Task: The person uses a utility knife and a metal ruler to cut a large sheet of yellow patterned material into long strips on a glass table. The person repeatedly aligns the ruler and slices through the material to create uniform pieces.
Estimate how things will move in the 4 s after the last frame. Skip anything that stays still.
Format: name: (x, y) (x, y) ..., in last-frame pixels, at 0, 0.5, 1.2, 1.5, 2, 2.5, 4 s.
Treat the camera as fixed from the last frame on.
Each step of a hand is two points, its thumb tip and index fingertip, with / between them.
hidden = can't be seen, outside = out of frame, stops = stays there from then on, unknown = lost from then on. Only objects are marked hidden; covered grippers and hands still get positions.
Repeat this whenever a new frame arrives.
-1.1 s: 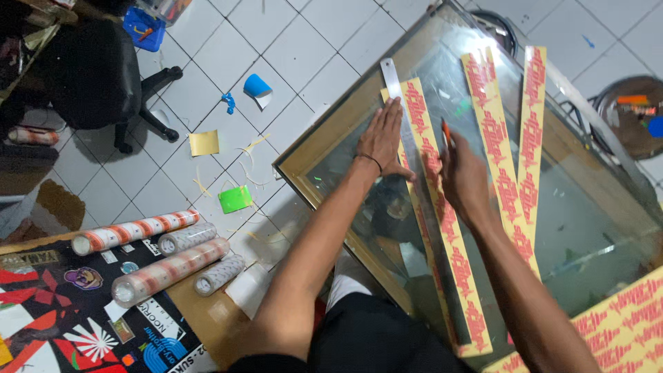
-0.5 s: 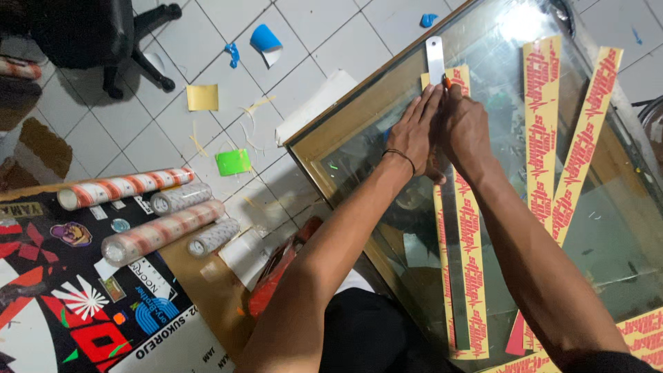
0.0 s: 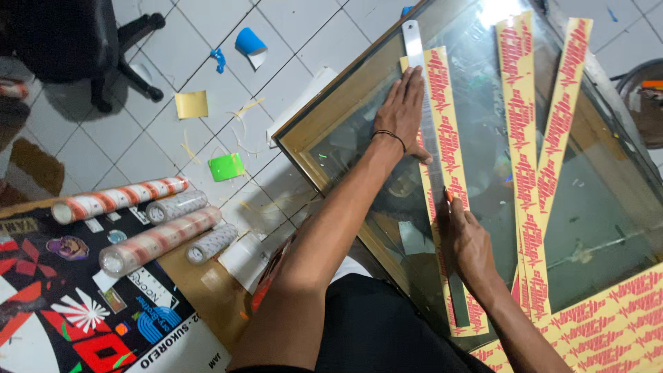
orange utility knife: (450, 201) (451, 203) (438, 134) (439, 132) (437, 131) (437, 136) (471, 262)
metal ruler: (435, 174) (436, 185) (427, 145) (437, 182) (436, 186) (433, 186) (421, 196)
yellow strip with red lettering: (455, 186) (455, 186) (455, 186) (455, 186) (455, 186) (455, 186) (472, 182)
left hand: (428, 161)/(424, 78) (429, 166)/(438, 120) (422, 169)/(421, 115) (444, 248)/(438, 174) (440, 252)/(436, 181) (440, 247)/(437, 179) (429, 268)/(419, 203)
right hand: (447, 226)/(454, 198) (453, 221)/(452, 200) (444, 146)/(440, 145) (446, 139)/(439, 142) (446, 138)/(440, 141) (432, 152)/(440, 138) (458, 275)/(473, 274)

